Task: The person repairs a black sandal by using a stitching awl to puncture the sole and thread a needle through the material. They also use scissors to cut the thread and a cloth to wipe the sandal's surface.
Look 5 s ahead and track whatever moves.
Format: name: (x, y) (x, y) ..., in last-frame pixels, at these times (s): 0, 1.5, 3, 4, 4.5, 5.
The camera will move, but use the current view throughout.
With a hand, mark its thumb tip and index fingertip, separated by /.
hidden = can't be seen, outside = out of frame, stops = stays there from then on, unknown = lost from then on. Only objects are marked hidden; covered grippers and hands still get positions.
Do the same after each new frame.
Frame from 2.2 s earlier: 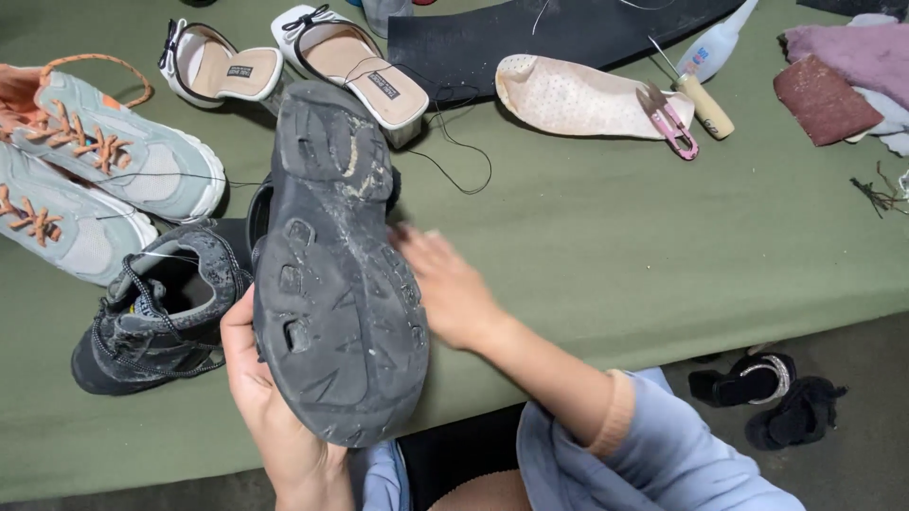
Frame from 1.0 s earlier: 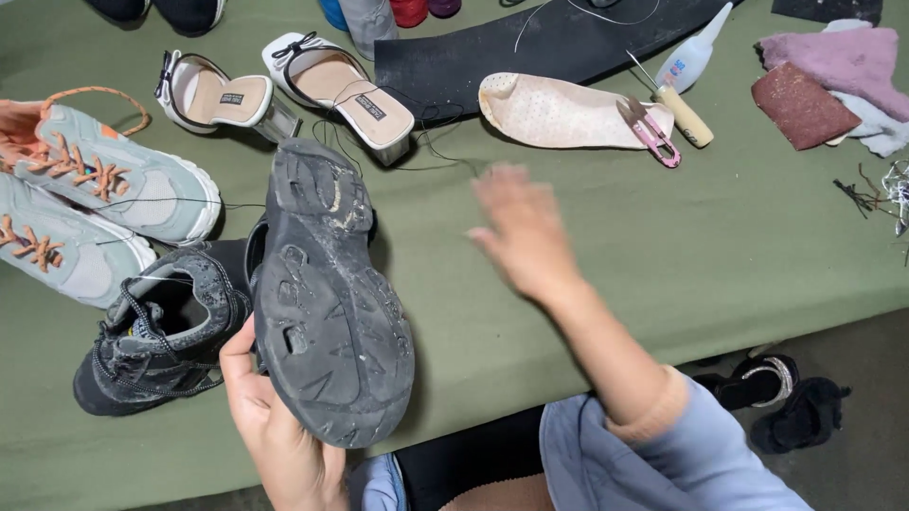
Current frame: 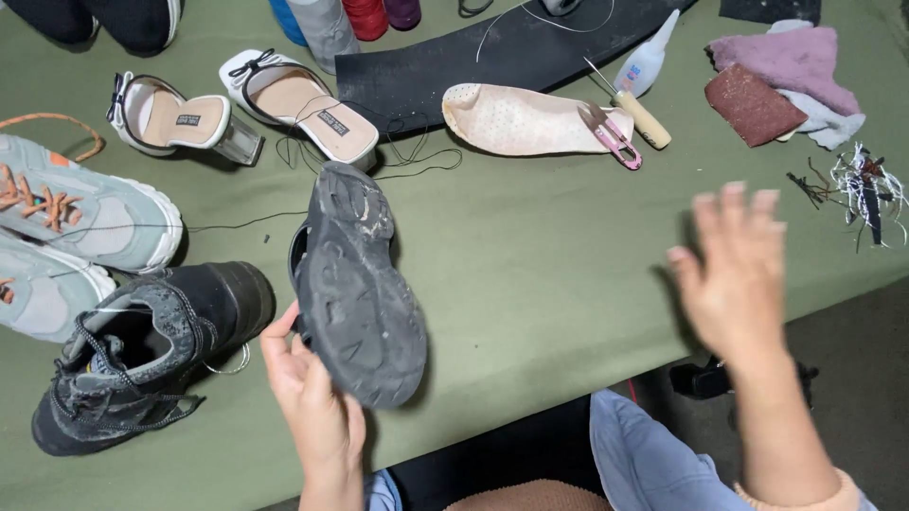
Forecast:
black sandal: (355, 284) (403, 278) (424, 304) stops
long black thread: (405, 168) (405, 168) (325, 193) (198, 222) (361, 189) (230, 218)
left hand: (337, 340)/(302, 307) (389, 331)/(345, 294) (433, 361)/(413, 312) (356, 268)/(372, 252) unknown
right hand: (671, 252)/(688, 210) (668, 149)/(692, 104) (458, 161)/(465, 154) (604, 127)/(604, 152) (483, 181)/(465, 201) (475, 156)/(464, 176)

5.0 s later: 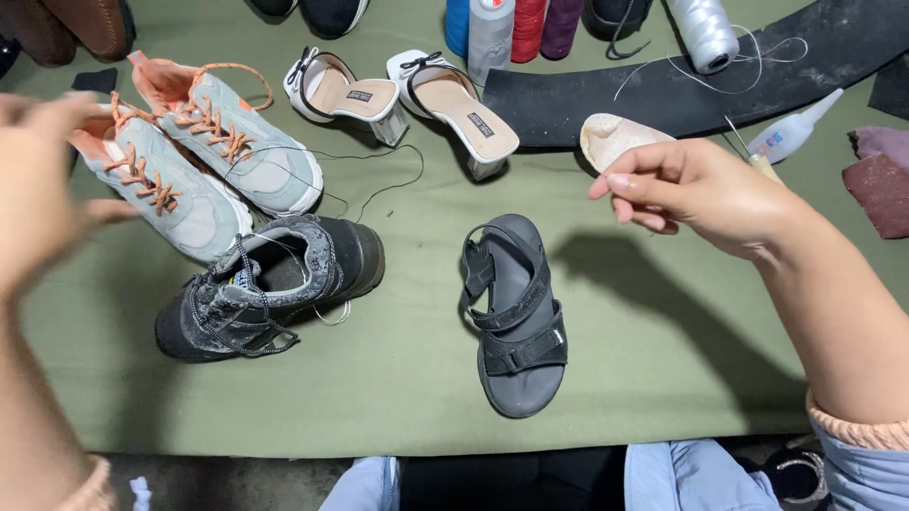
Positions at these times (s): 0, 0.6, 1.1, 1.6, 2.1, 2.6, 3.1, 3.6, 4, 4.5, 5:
pink thread snips: (733, 194) (733, 194) (733, 194) (719, 181) (732, 198) (609, 278) (736, 202) (661, 207) (565, 347) (495, 331) (495, 389)
beige insole: (625, 142) (625, 142) (625, 142) (625, 142) (639, 170) (622, 174) stops
long black thread: (398, 182) (396, 183) (395, 185) (381, 187) (374, 192) (377, 193) (384, 192) (378, 192) (368, 192) (359, 203) (358, 205)
right hand: (610, 180)/(591, 198) (645, 246)/(634, 246) (772, 176)/(781, 154) (719, 191)/(737, 170) (748, 185)/(738, 183) (590, 286)/(595, 276) (693, 204)/(705, 209) (637, 211)/(649, 210) (585, 307)/(524, 335) (461, 325)/(457, 344) (492, 346)/(491, 401)

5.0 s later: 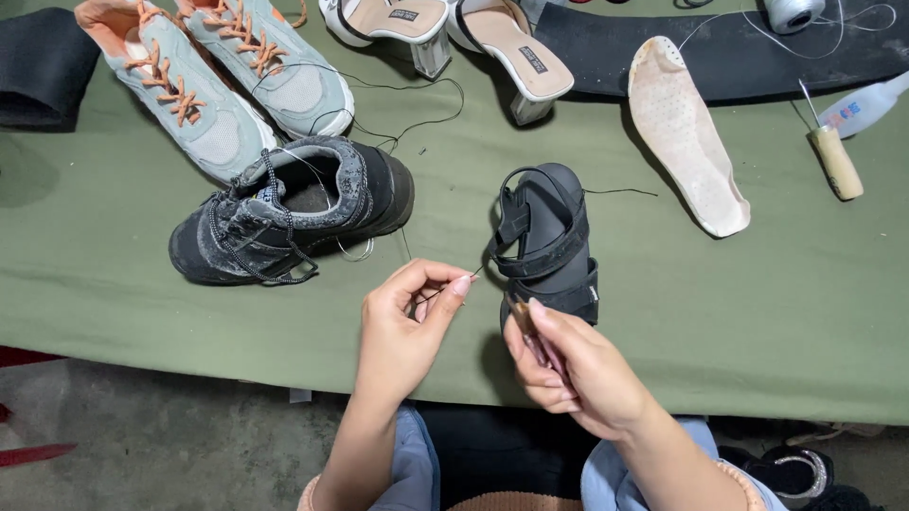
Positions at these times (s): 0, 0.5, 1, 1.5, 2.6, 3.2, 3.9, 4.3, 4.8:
pink thread snips: (540, 341) (701, 230) (671, 202) (618, 327) (510, 350) (507, 350) (542, 338) (544, 337) (560, 330)
left hand: (465, 282)/(470, 287) (445, 297)/(449, 278) (494, 265)/(492, 256) (496, 282)/(487, 273) (470, 319)/(470, 324) (476, 325)/(461, 307) (511, 311)/(510, 315) (513, 314)/(511, 315) (520, 314)/(500, 334)
right hand: (532, 301)/(525, 358) (662, 222)/(658, 206) (643, 204)/(649, 203) (611, 284)/(586, 324) (492, 312)/(493, 360) (491, 316)/(497, 371) (534, 299)/(536, 358) (540, 297)/(528, 365) (554, 295)/(562, 353)

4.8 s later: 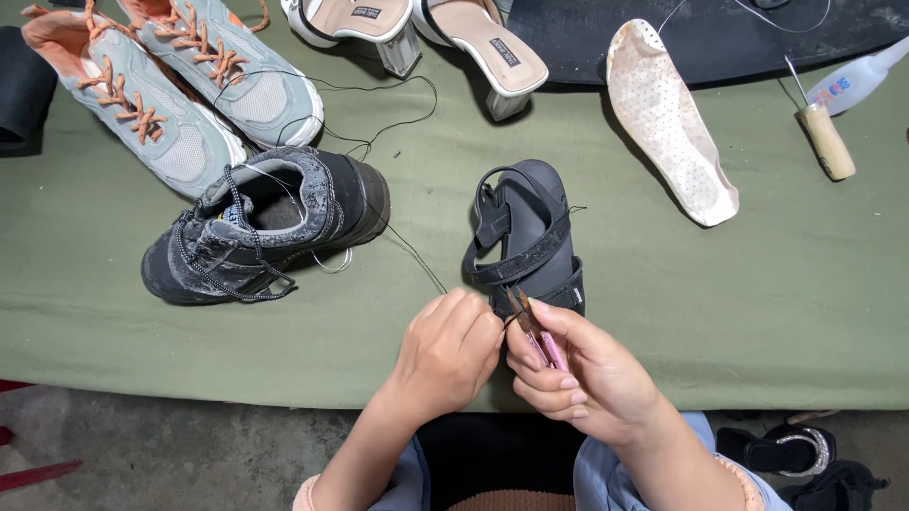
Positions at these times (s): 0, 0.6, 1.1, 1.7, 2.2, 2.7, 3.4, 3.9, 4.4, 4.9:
pink thread snips: (540, 336) (762, 284) (703, 262) stops
short black thread piece: hidden hidden hidden (707, 315) (646, 221) (576, 112) hidden hidden hidden hidden
left hand: (496, 324)/(478, 345) (458, 319)/(452, 336) (464, 301)/(461, 313) outside (601, 350)/(607, 339) (791, 447)/(742, 394) (891, 414)/(799, 377) (833, 464)/(776, 416) (848, 496)/(736, 458) (885, 488)/(868, 442)
right hand: (531, 302)/(541, 363) (745, 254)/(716, 307) (531, 318)/(520, 251) (768, 304)/(736, 296) (700, 186)/(666, 179) (590, 31)/(566, 52) (585, 82)/(587, 67) outside (775, 8)/outside (754, 26)/outside

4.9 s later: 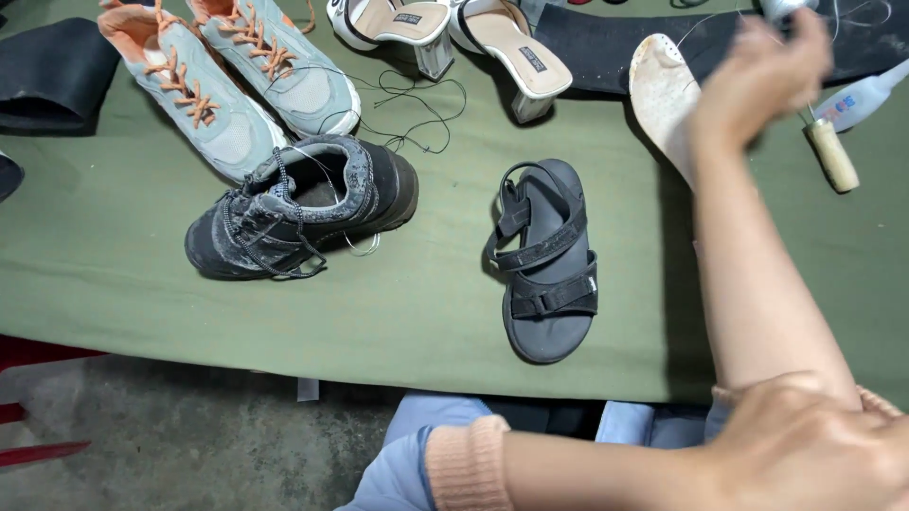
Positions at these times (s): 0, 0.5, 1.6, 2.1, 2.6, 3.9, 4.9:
black sandal: (545, 260) (545, 260) (545, 260) (545, 260) (545, 260) (551, 243) (593, 221)
short black thread piece: hidden hidden (661, 208) (661, 208) (661, 208) (623, 203) (641, 242)
left hand: (890, 471)/(874, 432) (742, 498)/(777, 450) (443, 7)/outside outside unknown
right hand: (773, 45)/(775, 9) (734, 68)/(698, 67) (380, 415)/(396, 361) (431, 407)/(404, 396) (384, 508)/(385, 432) (637, 215)/(641, 218) (658, 251)/(661, 258)

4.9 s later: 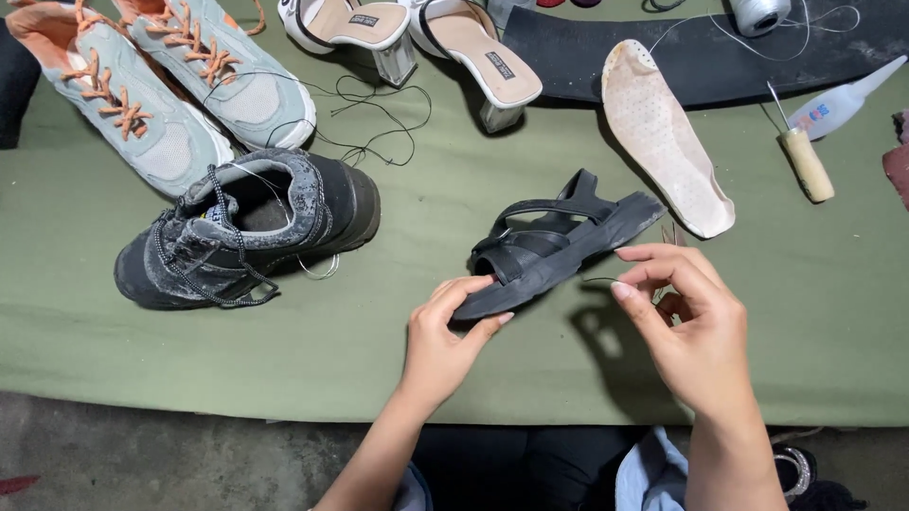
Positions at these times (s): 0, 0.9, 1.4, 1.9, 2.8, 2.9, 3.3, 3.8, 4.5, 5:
black sandal: (557, 247) (564, 256) (558, 260) (529, 241) (525, 236) (522, 238) (495, 226) (494, 237) (495, 232) (503, 241)
wooden-handled stitching awl: (805, 162) (805, 162) (805, 162) (805, 162) (805, 162) (805, 162) (805, 162) (805, 162) (798, 149) (657, 290)
short black thread piece: (602, 280) (553, 320) (571, 338) (549, 334) (546, 325) (568, 315) (614, 297) (597, 278) stops
left hand: (505, 315)/(492, 285) (484, 304)/(492, 286) (521, 323)/(514, 249) (522, 297)/(498, 260) (524, 292)/(498, 254) (524, 293)/(494, 254) (513, 292)/(492, 246) (498, 307)/(477, 256) (500, 311)/(484, 262) (518, 300)/(473, 266)
right hand: (622, 283)/(626, 291) (565, 319)/(564, 322) (580, 333)/(580, 338) (557, 328)/(557, 333) (559, 321)/(562, 323) (595, 305)/(596, 309) (641, 301)/(648, 307) (689, 261)/(705, 234) (784, 168)/(816, 144) (631, 279)/(623, 291)

